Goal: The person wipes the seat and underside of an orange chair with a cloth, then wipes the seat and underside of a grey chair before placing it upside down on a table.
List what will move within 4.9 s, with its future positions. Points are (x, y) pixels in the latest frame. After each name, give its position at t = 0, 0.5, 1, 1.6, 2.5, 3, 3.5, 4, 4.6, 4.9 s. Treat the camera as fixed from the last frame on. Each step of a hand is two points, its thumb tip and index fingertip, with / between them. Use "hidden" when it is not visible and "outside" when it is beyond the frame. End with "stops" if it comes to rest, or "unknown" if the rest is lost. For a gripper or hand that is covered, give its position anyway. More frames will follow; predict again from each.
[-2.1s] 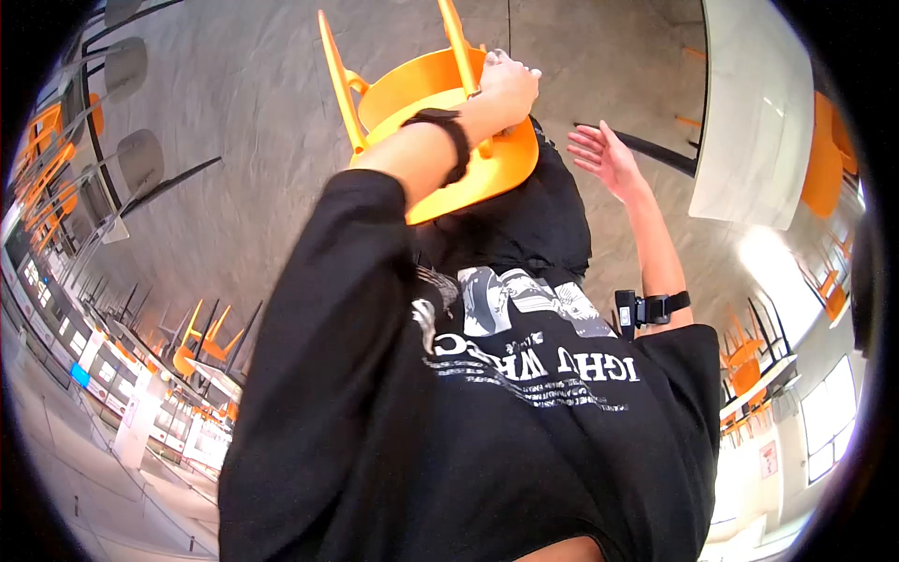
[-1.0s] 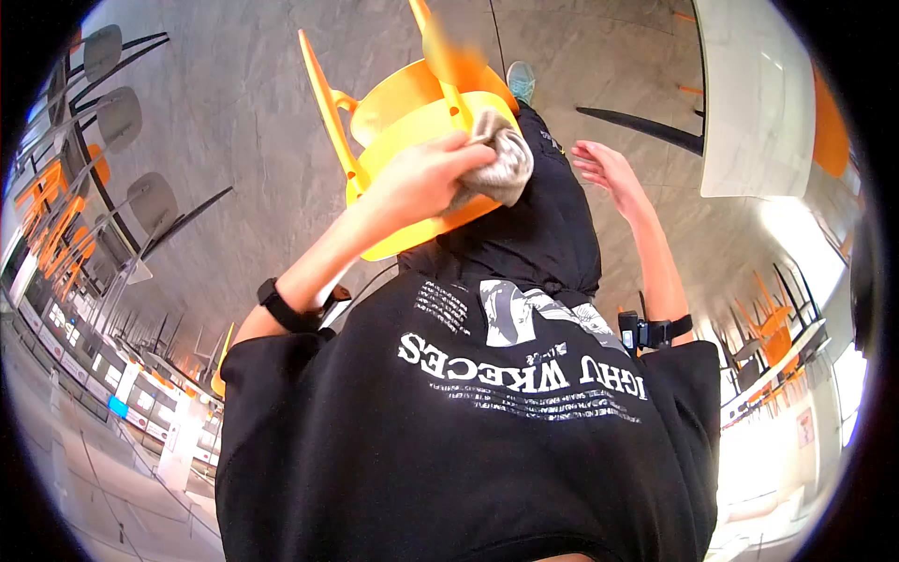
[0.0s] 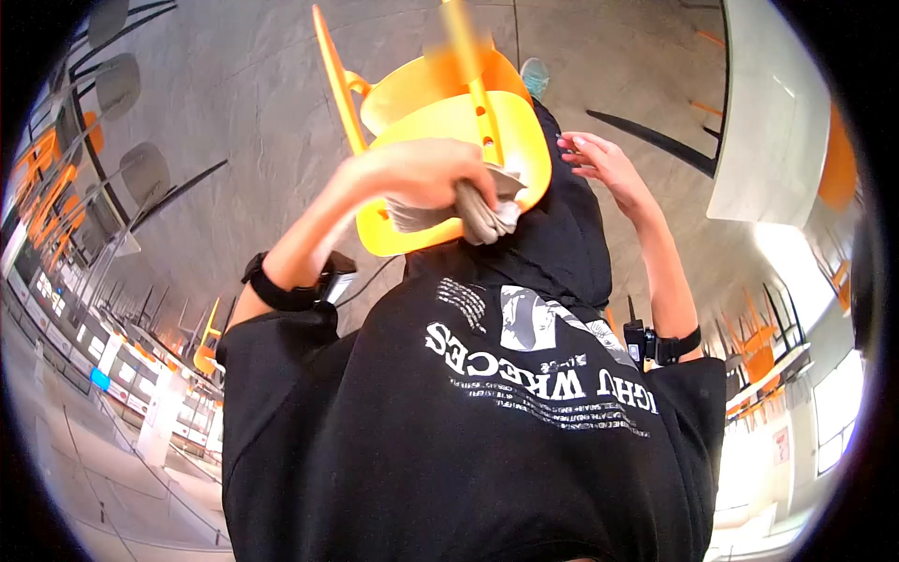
orange plastic chair: (442, 124) (426, 144) (420, 142) (417, 134) (418, 130) (435, 139) (429, 135) (431, 146) (416, 152) (425, 169)
grey cleaning cloth: (471, 204) (327, 74) (366, 132) (324, 233) (414, 166) (417, 124) (421, 152) (454, 91) (308, 248) (331, 207)
left hand: (442, 193)/(487, 204) (324, 96)/(330, 74) (356, 152)/(371, 136) (296, 246)/(334, 221) (381, 166)/(428, 140) (409, 113)/(432, 93) (403, 143)/(439, 148) (440, 109)/(457, 93) (296, 261)/(300, 228) (313, 212)/(311, 195)
right hand: (577, 138)/(563, 138) (519, 154)/(532, 138) (503, 158)/(531, 123) (499, 149)/(510, 117) (517, 136)/(523, 117) (520, 137)/(523, 119) (521, 147)/(522, 124) (518, 150)/(525, 126) (512, 144)/(522, 130) (467, 163)/(463, 133)

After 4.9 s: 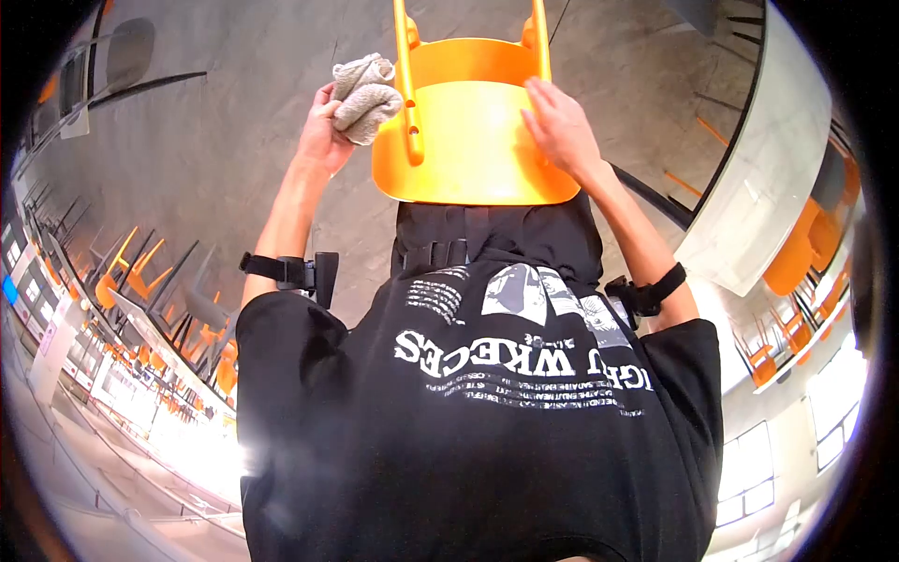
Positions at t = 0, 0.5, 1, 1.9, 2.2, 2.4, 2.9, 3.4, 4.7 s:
grey cleaning cloth: (365, 100) (364, 151) (367, 153) (367, 151) (368, 150) (367, 150) (367, 149) (369, 148) (399, 158)
left hand: (346, 95)/(349, 80) (350, 154)/(349, 132) (352, 158)/(350, 136) (354, 152)/(354, 131) (354, 151)/(354, 131) (355, 150)/(355, 130) (354, 149)/(354, 130) (357, 151)/(356, 132) (385, 144)/(409, 134)
right hand: (525, 112)/(527, 89) (476, 137)/(467, 124) (497, 144)/(499, 135) (498, 181)/(496, 166) (496, 160)/(494, 132) (488, 190)/(484, 166) (494, 175)/(488, 152) (477, 172)/(470, 150) (543, 102)/(552, 84)

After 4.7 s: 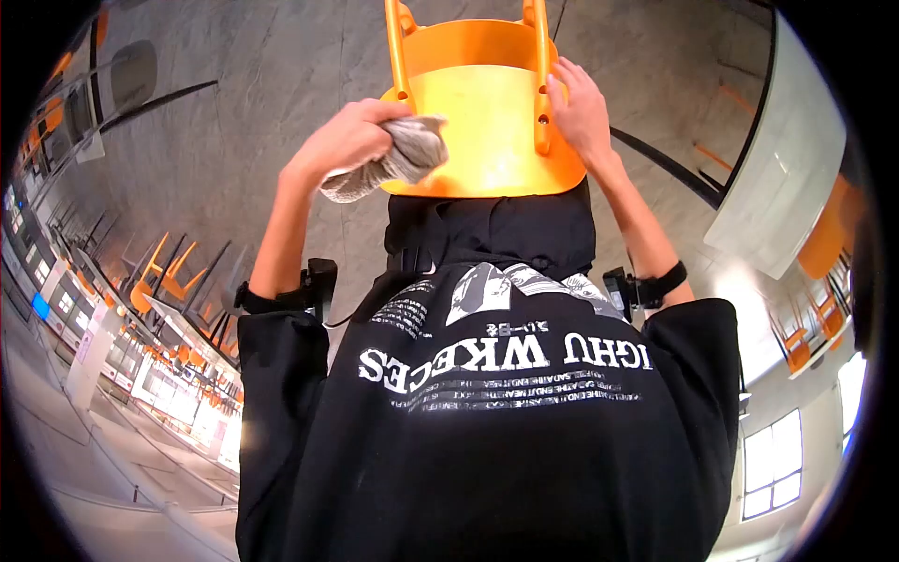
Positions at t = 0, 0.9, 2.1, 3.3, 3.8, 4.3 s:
orange plastic chair: (475, 91) (466, 101) (471, 98) (465, 112) (468, 72) hidden
grey cleaning cloth: (393, 156) (373, 177) (447, 184) (390, 87) (368, 84) (432, 15)
left hand: (377, 144)/(403, 130) (357, 174)/(373, 159) (440, 162)/(468, 162) (377, 76)/(395, 67) (351, 72)/(351, 54) (468, 69)/outside
right hand: (546, 80)/(555, 59) (479, 151)/(480, 129) (556, 126)/(552, 109) (520, 62)/(529, 80) (523, 35)/(535, 51) (745, 12)/(749, 46)

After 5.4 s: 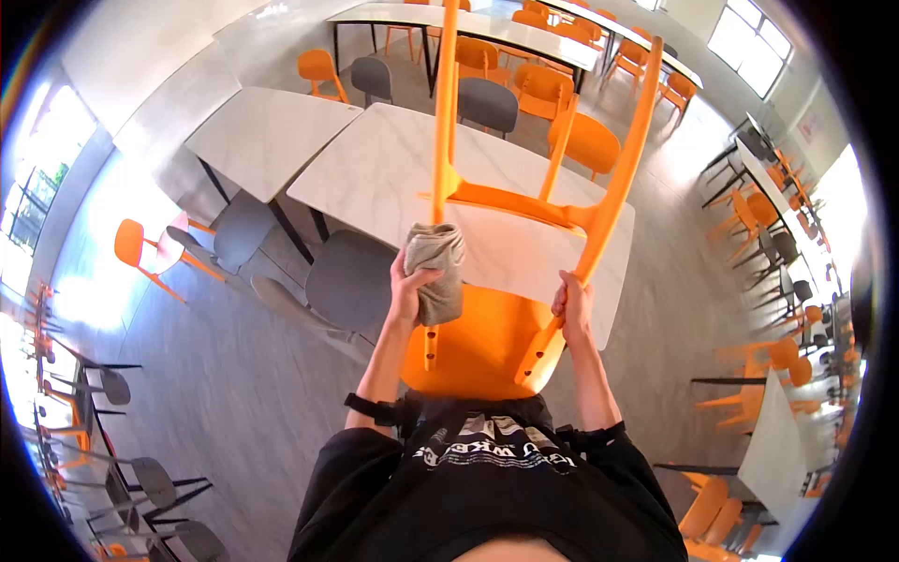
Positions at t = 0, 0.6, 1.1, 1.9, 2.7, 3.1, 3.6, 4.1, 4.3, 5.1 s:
orange plastic chair: (506, 253) (542, 265) (543, 270) (531, 263) (537, 248) stops
grey cleaning cloth: (435, 268) (463, 230) (461, 231) (443, 244) (469, 211) (477, 245) (484, 247) (492, 251) (492, 252) (305, 309)
left hand: (438, 271)/(434, 239) (463, 230)/(473, 206) (458, 232)/(468, 209) (424, 230)/(451, 221) (454, 221)/(463, 202) (470, 255)/(467, 234) (481, 254)/(472, 235) (491, 256)/(480, 240) (491, 256)/(483, 241) (311, 333)/(301, 305)
right hand: (565, 270)/(569, 288) (586, 273)/(586, 292) (585, 271)/(586, 290) (568, 302)/(577, 301) (572, 312)/(578, 307) (563, 332)/(575, 318) (564, 333)/(575, 319) (568, 331)/(578, 317) (570, 327)/(579, 315) (341, 308)/(336, 310)

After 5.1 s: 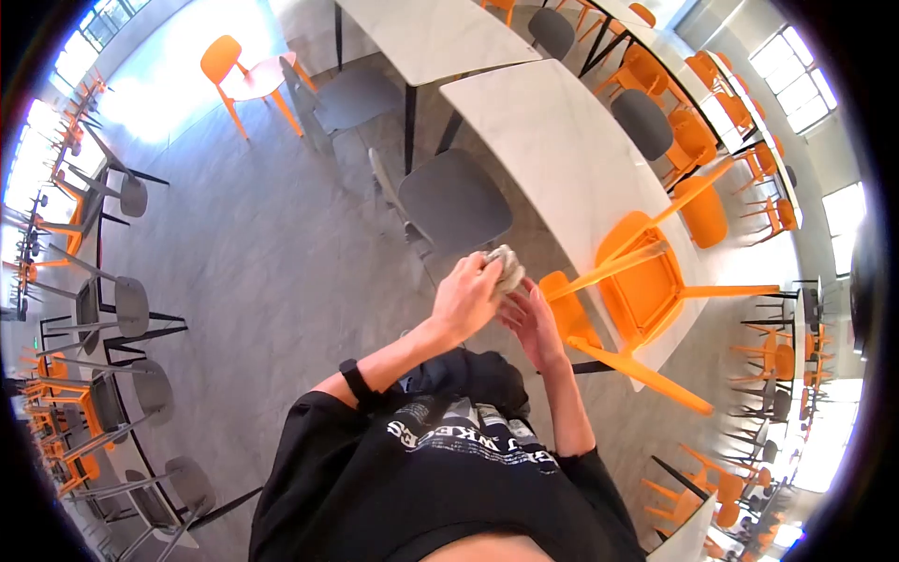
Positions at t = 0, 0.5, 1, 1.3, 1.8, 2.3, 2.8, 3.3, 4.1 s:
grey cleaning cloth: (504, 271) (470, 269) (496, 183) (473, 186) (399, 151) (385, 153) (393, 160) (415, 198) (415, 199)
left hand: (498, 295)/(503, 266) (493, 229)/(508, 207) (379, 149)/(368, 154) (390, 139)/(379, 146) (373, 150)/(384, 155) (367, 162)/(380, 162) (381, 164)/(379, 171) (364, 183)/(367, 188) (383, 164)/(376, 166)
right hand: (536, 289)/(515, 278) (518, 239)/(470, 229) (497, 174)/(495, 178) (469, 181)/(473, 182) (403, 155)/(404, 150) (381, 155)/(390, 150) (390, 160)/(394, 159) (412, 191)/(418, 199) (415, 200)/(420, 198)

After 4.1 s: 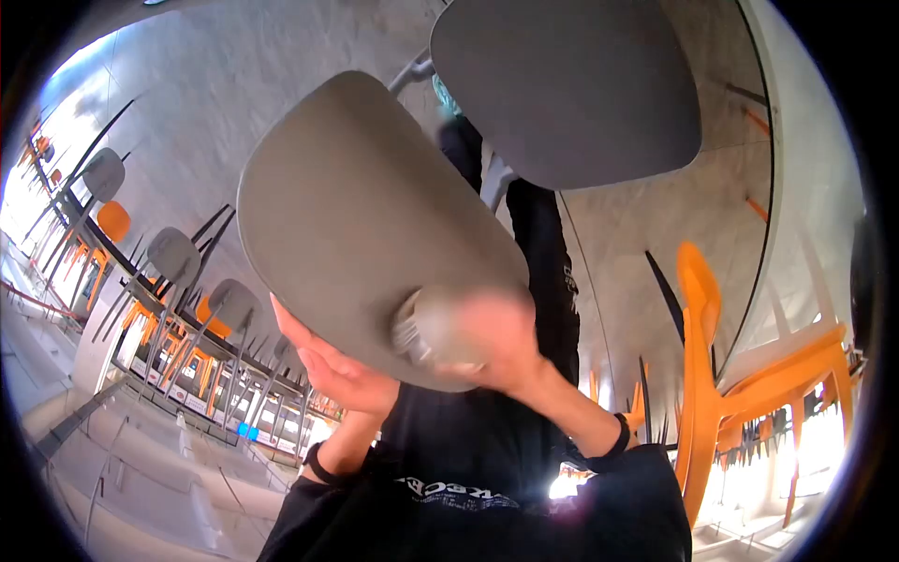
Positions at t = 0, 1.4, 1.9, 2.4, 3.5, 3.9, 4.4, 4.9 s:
grey cleaning cloth: (433, 327) (379, 306) (458, 333) (539, 188) (490, 137) (320, 79) (397, 215) (384, 157)
left hand: (293, 350)/(281, 275) (296, 333)/(314, 289) (316, 346)/(333, 303) (370, 311)/(339, 280) (249, 315)/(226, 292) (256, 317)/(230, 296) (263, 326)/(239, 307) (248, 319)/(224, 303)
right hand: (429, 357)/(447, 321) (386, 332)/(395, 291) (455, 362)/(469, 322) (531, 187)/(551, 177) (474, 136)/(499, 114) (328, 70)/(325, 67) (404, 217)/(402, 215) (391, 164)/(386, 163)

